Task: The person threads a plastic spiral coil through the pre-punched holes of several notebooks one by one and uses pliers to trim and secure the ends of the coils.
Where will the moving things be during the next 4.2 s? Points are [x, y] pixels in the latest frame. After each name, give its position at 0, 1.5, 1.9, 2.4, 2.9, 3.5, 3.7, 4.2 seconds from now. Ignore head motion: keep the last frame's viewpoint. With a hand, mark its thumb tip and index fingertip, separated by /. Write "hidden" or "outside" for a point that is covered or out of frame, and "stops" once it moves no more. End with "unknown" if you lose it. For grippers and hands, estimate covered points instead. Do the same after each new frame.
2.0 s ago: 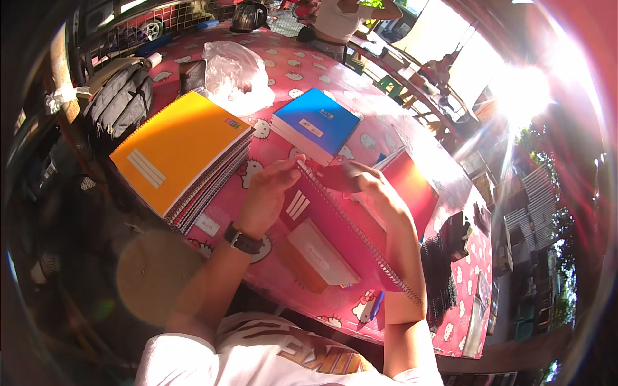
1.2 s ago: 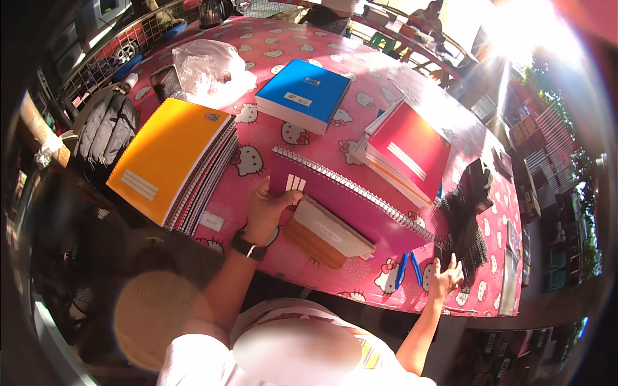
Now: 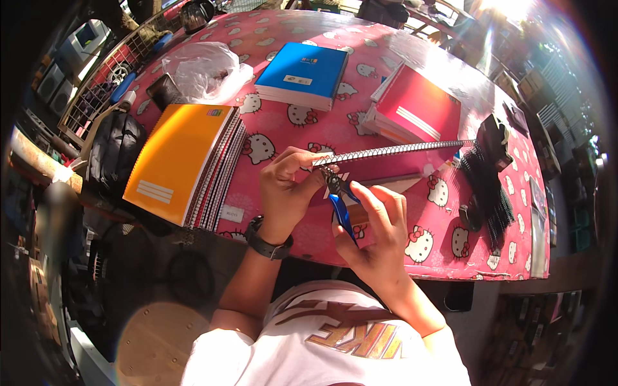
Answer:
purple spiral notebook: [386, 166] [109, 101] [171, 165] [179, 168] [185, 166] [175, 161] [179, 154] [179, 154]
blue-handled pliers: [340, 200] [429, 239] [436, 236] stops
left hand: [330, 173]/[326, 157] [67, 48]/[74, 47] [216, 154]/[227, 123] [121, 199]/[123, 186] [118, 195]/[131, 180] [118, 199]/[122, 186] [97, 228]/[95, 218] [288, 165]/[298, 158]
right hand: [342, 230]/[354, 186] [437, 220]/[444, 206] [388, 245]/[379, 228] [217, 106]/[227, 100] [235, 100]/[232, 104] [223, 133]/[225, 122] [355, 136]/[347, 128] [392, 119]/[397, 107]

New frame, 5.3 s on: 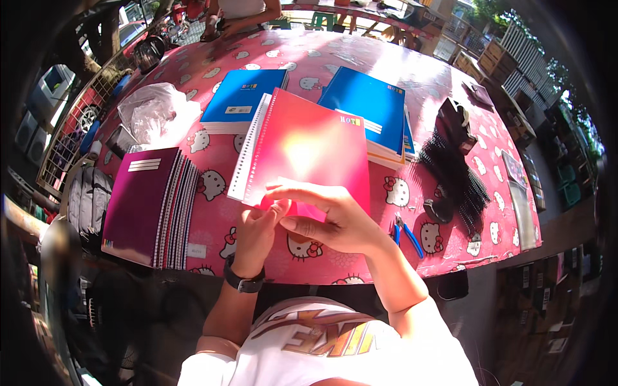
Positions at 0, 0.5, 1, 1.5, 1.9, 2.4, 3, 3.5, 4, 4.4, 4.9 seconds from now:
pink notebook: [311, 154] [322, 130] [327, 147] [309, 182] [308, 196] [293, 193] [362, 201] [310, 180] [311, 184] stops
black spiral coil: hidden hidden hidden hidden hidden hidden [495, 176] [423, 233] [423, 222] [420, 222] [420, 229]
left hand: [281, 205]/[283, 198] [248, 138]/[235, 105] [270, 160]/[262, 128] [235, 149]/[237, 134] [204, 144]/[213, 138] [212, 141]/[224, 143] [374, 219]/[334, 138] [394, 217]/[391, 195] [376, 211]/[390, 205] [374, 218]/[390, 213] [373, 213]/[383, 211]
right hand: [285, 225]/[274, 193] [381, 156]/[380, 142] [379, 174]/[378, 163] [341, 235]/[345, 210] [373, 205]/[367, 197] [433, 181]/[436, 178] [491, 169]/[499, 158] [417, 234]/[412, 207] [416, 223]/[415, 213] [413, 225]/[412, 218] [410, 232]/[407, 223]

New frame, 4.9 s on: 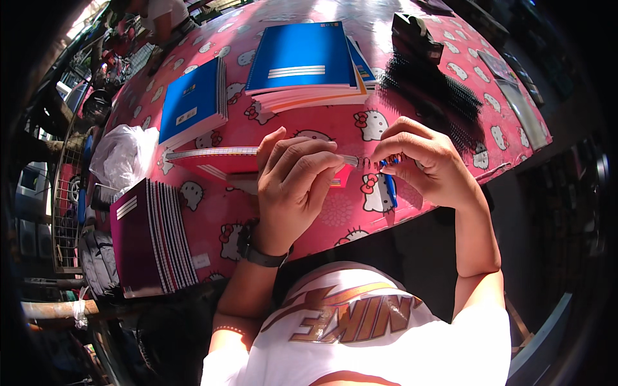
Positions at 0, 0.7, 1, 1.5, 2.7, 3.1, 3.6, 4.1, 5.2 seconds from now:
pink notebook: [249, 162] [251, 161] [253, 165] [246, 160] [247, 158] [225, 168] [238, 159] [268, 163] [259, 163]
black rubber coil-spinning pad: hidden hidden hidden [416, 138] [372, 136] [361, 122] [323, 139] [290, 126] [236, 122]
black spiral coil: [396, 160] [396, 155] [386, 169] [399, 174] [411, 166] [391, 161] [371, 154] [365, 149] [316, 128]
left hand: [333, 162]/[340, 156] [347, 164]/[346, 141] [347, 174]/[344, 154] [349, 172]/[345, 157] [355, 163]/[346, 148] [326, 163]/[295, 151] [336, 156]/[306, 138] [300, 150]/[271, 139] [241, 147]/[193, 127]
right hand: [387, 168]/[376, 158] [378, 166]/[376, 140] [384, 148]/[380, 140] [406, 153]/[419, 122] [405, 136]/[369, 130] [407, 127]/[356, 122] [376, 123]/[346, 118] [317, 118]/[308, 116] [264, 114]/[267, 111]

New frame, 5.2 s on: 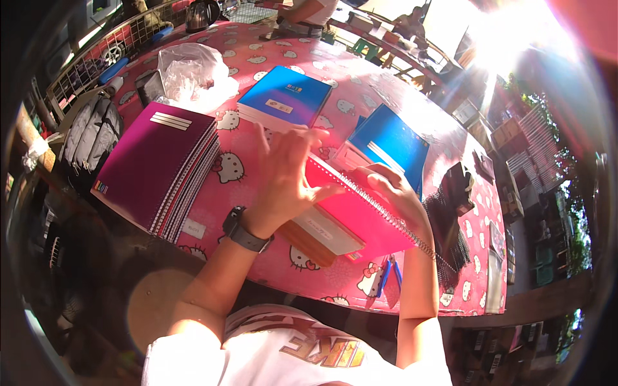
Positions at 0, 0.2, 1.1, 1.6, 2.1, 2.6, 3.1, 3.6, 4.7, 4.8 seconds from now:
pink notebook: [348, 212] [331, 205] [336, 206] [329, 204] [343, 206] [346, 192] [347, 191] [341, 186] stops
blue-handled pliers: [390, 276] [390, 276] [390, 276] [390, 276] [390, 276] [390, 276] [364, 262] [312, 236] [380, 268] [375, 262]
black rubber coil-spinning pad: [372, 179] [355, 181] [341, 169] [316, 156] [424, 204] [414, 252] stops
black spiral coil: [388, 217] [366, 206] [361, 212] [348, 214] [365, 200] [349, 177] [350, 176] [344, 171] [345, 163] [341, 162]
left hand: [343, 189]/[322, 141] [299, 159]/[295, 134] [299, 162]/[293, 138] [289, 160]/[286, 137] [299, 198]/[299, 176] [316, 228]/[300, 223] [304, 203]/[295, 192] [296, 202]/[295, 182] [284, 197]/[283, 178] [281, 194]/[282, 177]
right hand: [370, 182]/[360, 176] [372, 178]/[357, 170] [347, 169]/[333, 159] [353, 150]/[322, 148] [415, 199]/[422, 195] [372, 282]/[402, 268] [363, 283]/[365, 258] [314, 269]/[333, 228] [373, 278]/[393, 265] [369, 278]/[390, 264]

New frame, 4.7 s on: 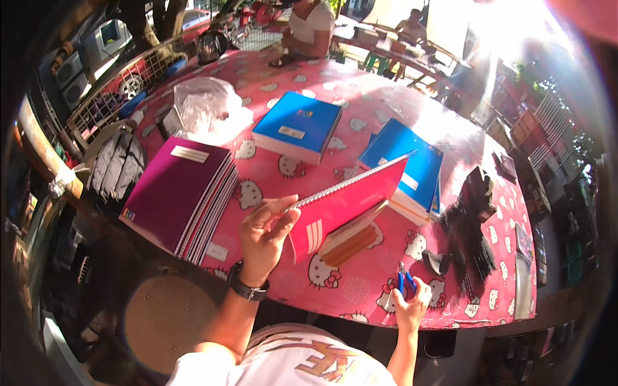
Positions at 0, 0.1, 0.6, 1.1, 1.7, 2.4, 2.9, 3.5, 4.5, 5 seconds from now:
pink notebook: [348, 203] [347, 203] [351, 214] [347, 224] [343, 229] [320, 226] [249, 215] [279, 245] stops
light blue notebook: [406, 159] [406, 159] [406, 159] [406, 159] [406, 159] [406, 159] [406, 159] [404, 158] [322, 155] [378, 213]
black spiral coil: [352, 179] [348, 179] [363, 195] [344, 224] [351, 226] [360, 218] [209, 181] hidden hidden hidden
left hand: [298, 215]/[295, 199] [294, 214]/[294, 197] [305, 232]/[306, 224] [319, 246]/[313, 220] [195, 217]/[172, 194] [297, 258]/[283, 215] [231, 243]/[229, 231] [270, 291]/[260, 281] [279, 183]/[276, 157] [299, 188]/[304, 144]
right hand: [396, 291]/[416, 277] [392, 291]/[413, 275] [368, 231]/[384, 198] [354, 222]/[354, 199] [355, 224]/[354, 205] [360, 214]/[361, 199] [352, 246]/[351, 218] [411, 186]/[417, 174] [380, 270]/[394, 251] [410, 279]/[418, 270]

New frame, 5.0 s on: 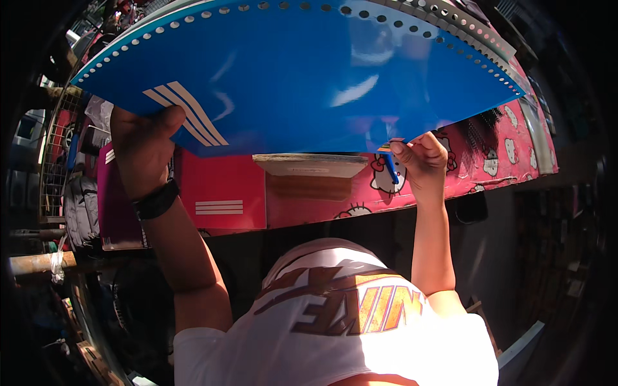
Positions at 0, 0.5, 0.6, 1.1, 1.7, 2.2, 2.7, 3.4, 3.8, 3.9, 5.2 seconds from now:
light blue notebook: [304, 82] [305, 92] [303, 92] [308, 141] [306, 124] [299, 124] [298, 128] [272, 112] [270, 117] [276, 115] [260, 124]
black spiral coil: hidden hidden hidden hidden hidden hidden [439, 77] [463, 154] [448, 149] [448, 152] [425, 175]
left hand: [172, 114]/[156, 70] [192, 121]/[176, 78] [197, 124]/[182, 84] [211, 151]/[196, 114] [189, 88]/[206, 68] [193, 84]/[206, 67] [193, 90]/[208, 67] [409, 155]/[407, 123] [403, 143]/[400, 109] [406, 144]/[402, 109] [361, 163]/[378, 159]
right hand: [394, 148]/[400, 134] [405, 151]/[408, 143] [405, 150]/[407, 143] [413, 170]/[411, 108] [345, 171]/[354, 140] [427, 94]/[433, 89] [434, 88]/[437, 83] [464, 138]/[454, 109] [429, 145]/[424, 120] [428, 147]/[423, 124] [407, 175]/[401, 169]

